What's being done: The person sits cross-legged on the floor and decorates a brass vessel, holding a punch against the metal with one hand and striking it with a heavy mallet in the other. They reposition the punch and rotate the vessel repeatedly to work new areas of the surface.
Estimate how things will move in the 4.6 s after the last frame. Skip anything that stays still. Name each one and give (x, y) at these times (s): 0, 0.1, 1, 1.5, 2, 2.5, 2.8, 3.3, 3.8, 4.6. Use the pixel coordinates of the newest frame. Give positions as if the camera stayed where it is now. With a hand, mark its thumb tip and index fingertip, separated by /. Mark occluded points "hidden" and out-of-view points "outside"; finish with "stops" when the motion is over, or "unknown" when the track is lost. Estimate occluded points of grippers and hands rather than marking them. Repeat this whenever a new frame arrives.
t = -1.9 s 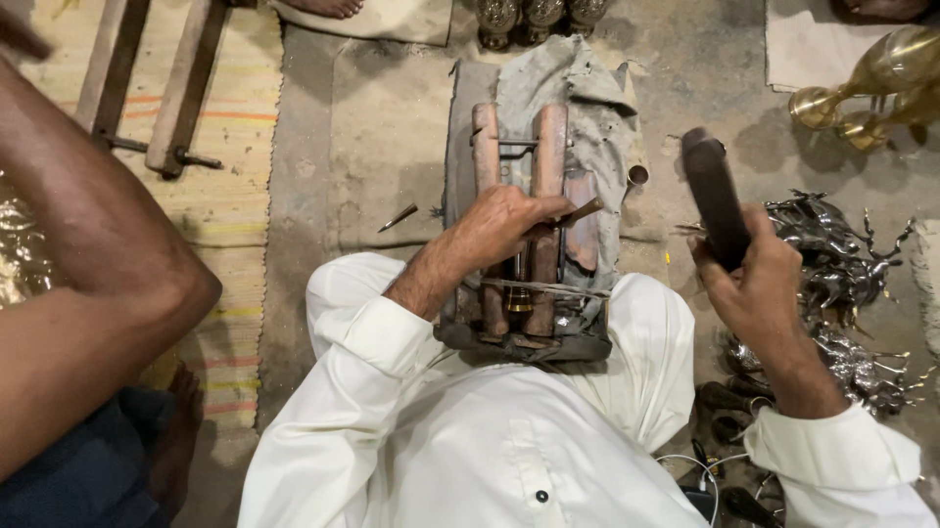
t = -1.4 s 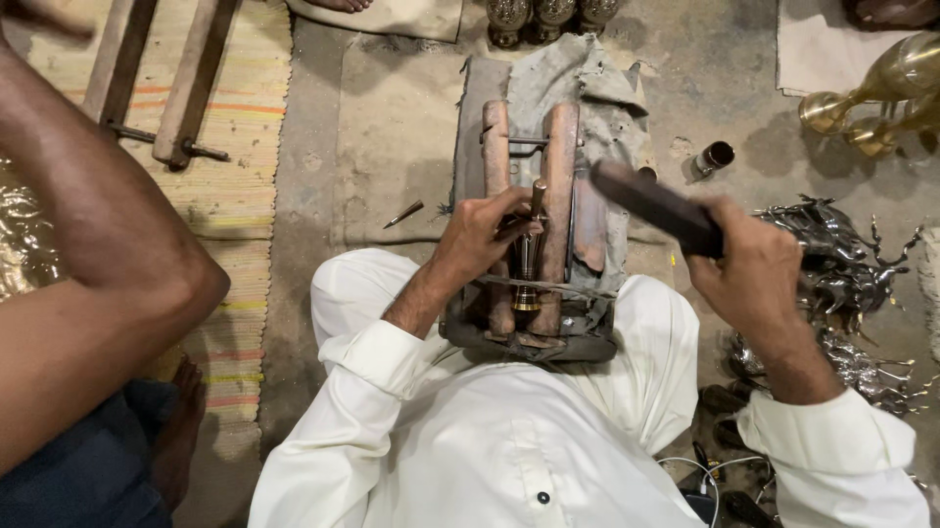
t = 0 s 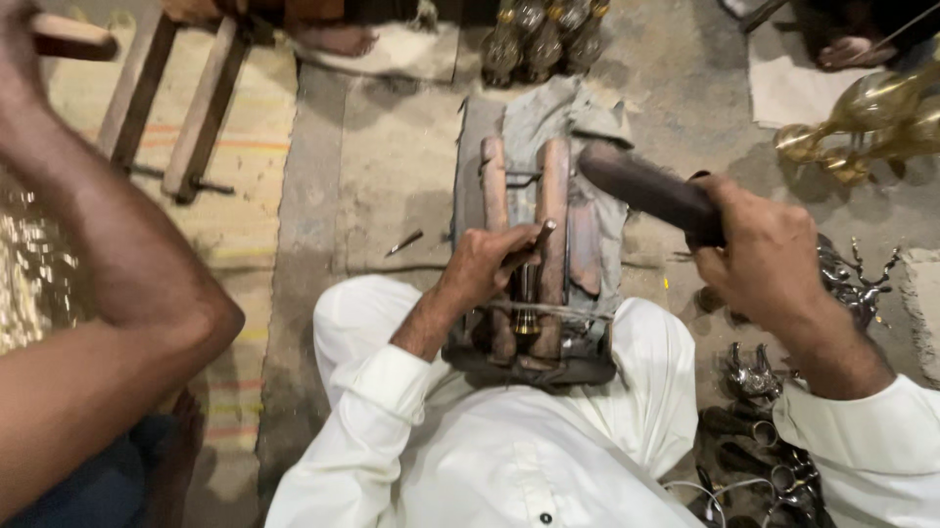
dark wooden bar mallet: (705, 214) (705, 237) (587, 223) (686, 221) (677, 196) (649, 172) (642, 167) (670, 206) (719, 225) (718, 251)
slim metal punch: (538, 239) (541, 238) (519, 220) (539, 233) (529, 230) (508, 241) (501, 237) (530, 238) (554, 236) (572, 240)
left hand: (531, 256)/(537, 227) (531, 254)/(536, 228) (532, 247)/(525, 221) (540, 248)/(536, 223) (532, 245)/(526, 218) (520, 249)/(507, 231) (523, 246)/(502, 240) (542, 254)/(530, 233) (545, 250)/(549, 226) (559, 261)/(567, 232)
right hand: (700, 241)/(685, 194) (701, 251)/(680, 205) (562, 249)/(567, 229) (682, 236)/(669, 193) (655, 194)/(639, 171) (619, 173)/(602, 155) (607, 167)/(592, 149) (663, 222)/(651, 190) (708, 244)/(690, 198) (707, 268)/(719, 230)

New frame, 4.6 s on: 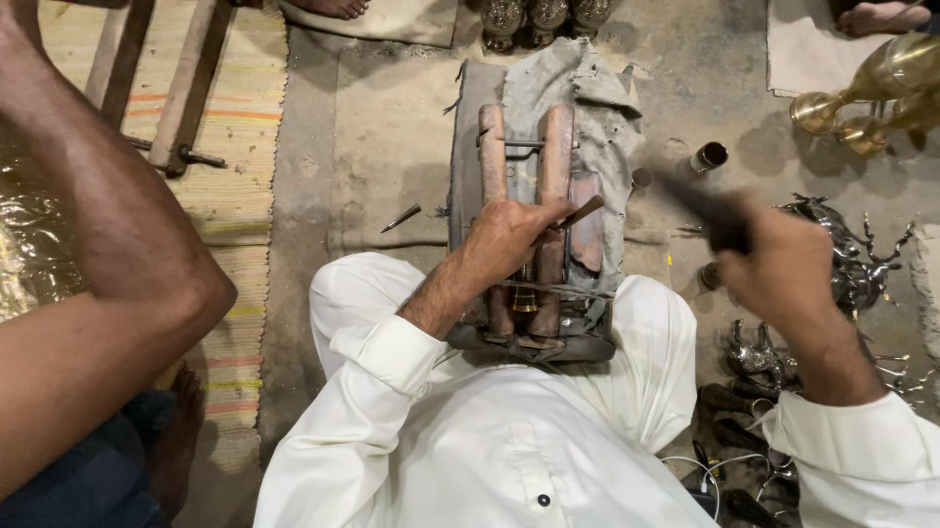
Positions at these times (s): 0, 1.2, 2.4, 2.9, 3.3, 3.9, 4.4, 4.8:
dark wooden bar mallet: (726, 227) (741, 161) (586, 213) (538, 215) (646, 232) (681, 244) (698, 222) (707, 225)
slim metal punch: (574, 216) (534, 207) (442, 230) (464, 239) (495, 227) (529, 248) (552, 232) (517, 240)
left hand: (560, 237)/(570, 207) (539, 228)/(526, 203) (469, 245)/(457, 226) (488, 265)/(481, 235) (516, 249)/(502, 232) (532, 257)/(530, 235) (532, 249)/(546, 222) (527, 243)/(525, 225)
right hand: (714, 245)/(728, 205) (693, 161)/(669, 135) (568, 241)/(578, 205) (513, 234)/(537, 203) (609, 238)/(616, 234) (664, 247)/(659, 213) (697, 242)/(691, 200) (688, 235)/(664, 202)

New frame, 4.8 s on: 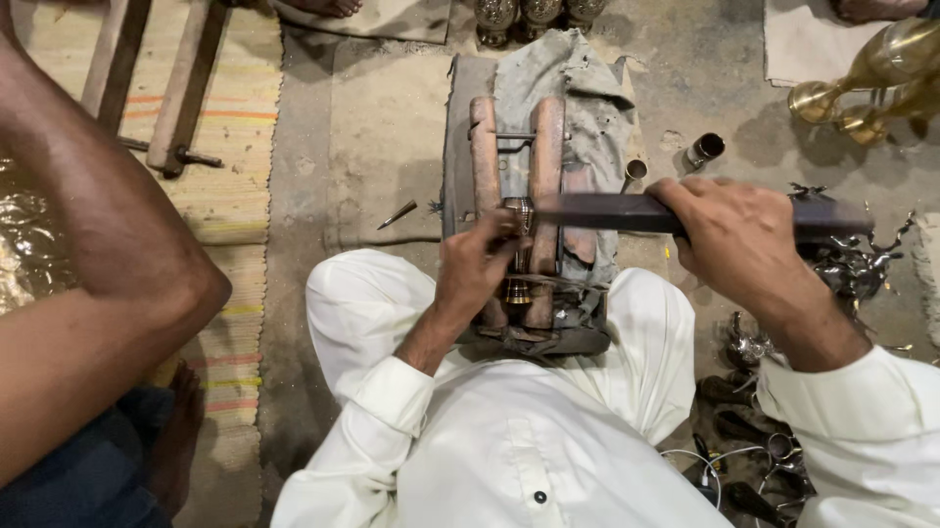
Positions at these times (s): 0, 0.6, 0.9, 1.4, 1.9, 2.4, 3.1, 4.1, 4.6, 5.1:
dark wooden bar mallet: (702, 216) (664, 170) (687, 170) (689, 169) (694, 170) (690, 168) (710, 219) (676, 166) (650, 154) (665, 173)
slim metal punch: (513, 235) (501, 235) (509, 231) (508, 236) (510, 230) (512, 225) (550, 225) (509, 226) (494, 229) (495, 230)
left hand: (523, 238)/(520, 220) (526, 241)/(503, 222) (529, 238)/(511, 219) (531, 245)/(516, 222) (531, 236)/(512, 223) (529, 235)/(516, 224) (534, 248)/(545, 219) (520, 243)/(512, 227) (517, 240)/(505, 225) (516, 246)/(503, 230)
right hand: (684, 227)/(659, 193) (638, 172)/(615, 149) (666, 165)/(636, 148) (663, 174)/(638, 150) (681, 172)/(645, 149) (669, 169)/(643, 156) (693, 229)/(699, 188) (653, 170)/(616, 146) (618, 165)/(604, 128) (634, 181)/(607, 152)

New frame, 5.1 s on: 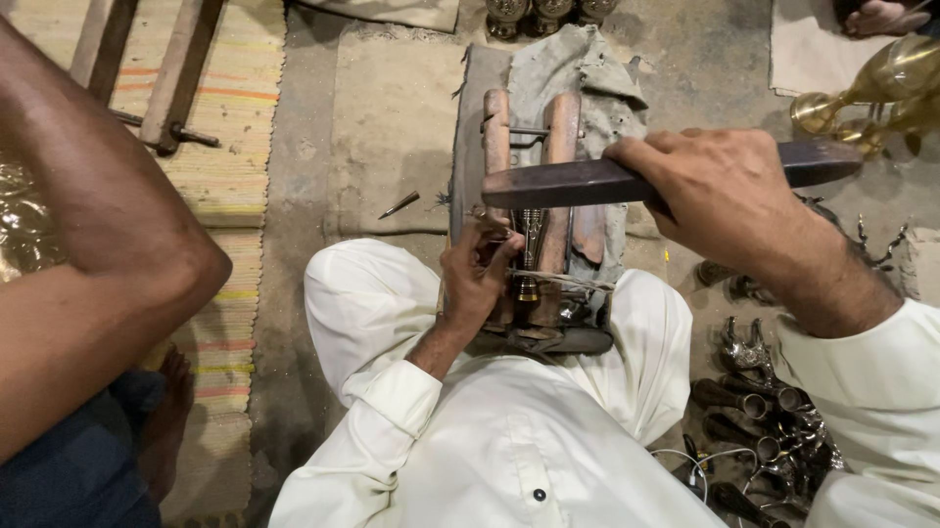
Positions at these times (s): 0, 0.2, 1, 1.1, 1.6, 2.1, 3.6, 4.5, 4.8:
dark wooden bar mallet: (673, 176) (652, 163) (535, 202) (537, 204) (631, 231) (675, 259) (695, 219) (688, 213) (685, 197)
slim metal punch: (498, 224) (495, 222) (455, 227) (457, 225) (525, 211) (562, 222) (549, 224) (515, 226) (533, 232)
left hand: (518, 242)/(505, 225) (516, 241)/(504, 220) (480, 249)/(468, 227) (484, 251)/(473, 226) (534, 236)/(528, 205) (547, 244)/(557, 215) (534, 241)/(542, 218) (530, 245)/(523, 221) (536, 246)/(534, 214)
right hand: (641, 182)/(616, 152) (631, 166)/(611, 131) (517, 221)/(535, 189) (519, 224)/(534, 190) (612, 253)/(604, 234) (646, 266)/(677, 226) (691, 244)/(687, 185) (653, 217)/(644, 180) (691, 216)/(681, 164)

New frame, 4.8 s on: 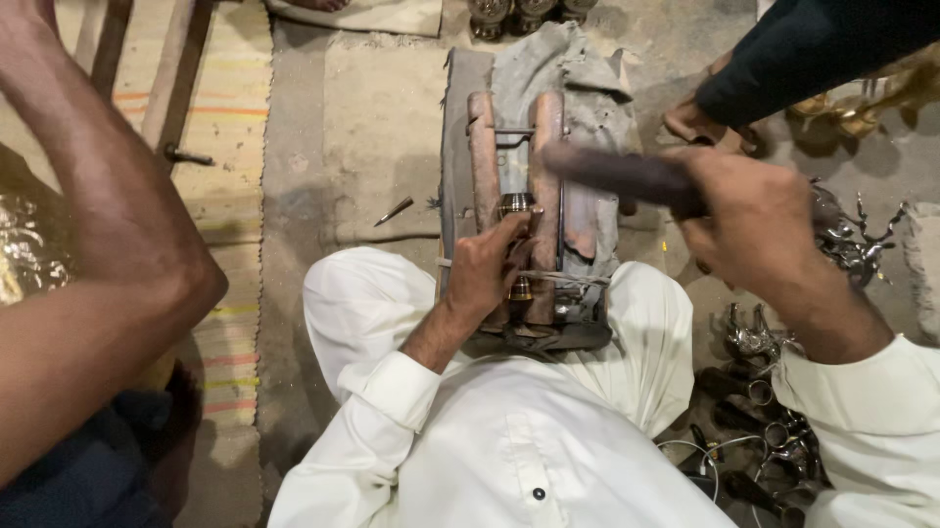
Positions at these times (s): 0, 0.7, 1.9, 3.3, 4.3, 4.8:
dark wooden bar mallet: (679, 186) (703, 210) (682, 233) (652, 163) (675, 164) (661, 180)
slim metal punch: (529, 230) (551, 225) (551, 225) (502, 233) (493, 222) (503, 220)
left hand: (533, 244)/(529, 213) (539, 243)/(544, 217) (525, 245)/(547, 215) (524, 236)/(509, 221) (514, 238)/(501, 223) (519, 241)/(508, 221)
right hand: (686, 204)/(672, 152) (702, 237)/(688, 179) (692, 259)/(681, 204) (627, 179)/(590, 138) (658, 180)/(643, 134) (646, 196)/(622, 155)

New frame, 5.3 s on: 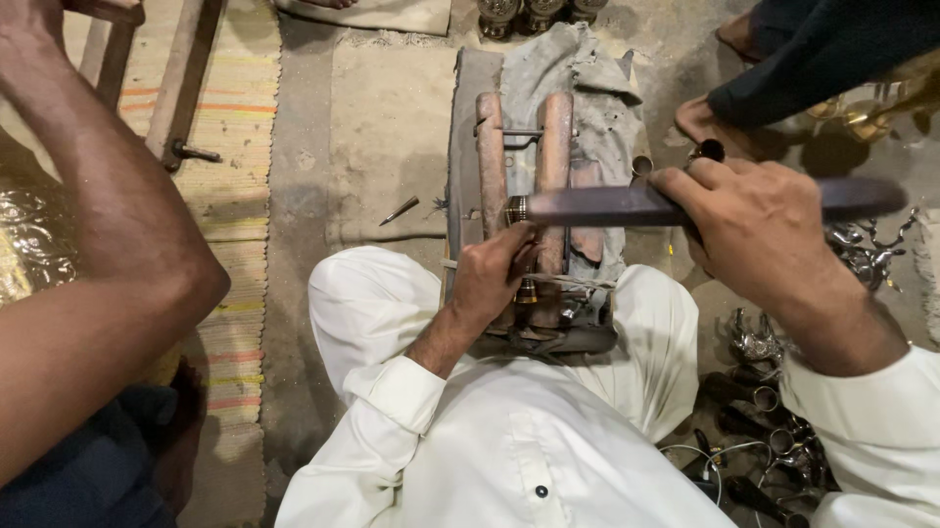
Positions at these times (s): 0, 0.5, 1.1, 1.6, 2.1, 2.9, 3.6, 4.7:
dark wooden bar mallet: (717, 202) (555, 199) (553, 178) (572, 180) (636, 220) (548, 199) (630, 230) (685, 252)
slim metal punch: (526, 238) hidden hidden hidden (465, 236) (437, 227) (552, 175) (595, 205)
left hand: (537, 245)/(531, 225) (567, 374)/(610, 360) (559, 516)/(555, 497) outside (467, 254)/(469, 232) (458, 256)/(455, 233) (549, 210)/(549, 170) (568, 208)/(583, 195)
right hand: (694, 208)/(676, 183) (521, 212)/(548, 184) (523, 208)/(536, 199) (537, 210)/(532, 196) (600, 232)/(602, 229) (514, 214)/(544, 194) (610, 242)/(603, 231) (673, 274)/(694, 237)

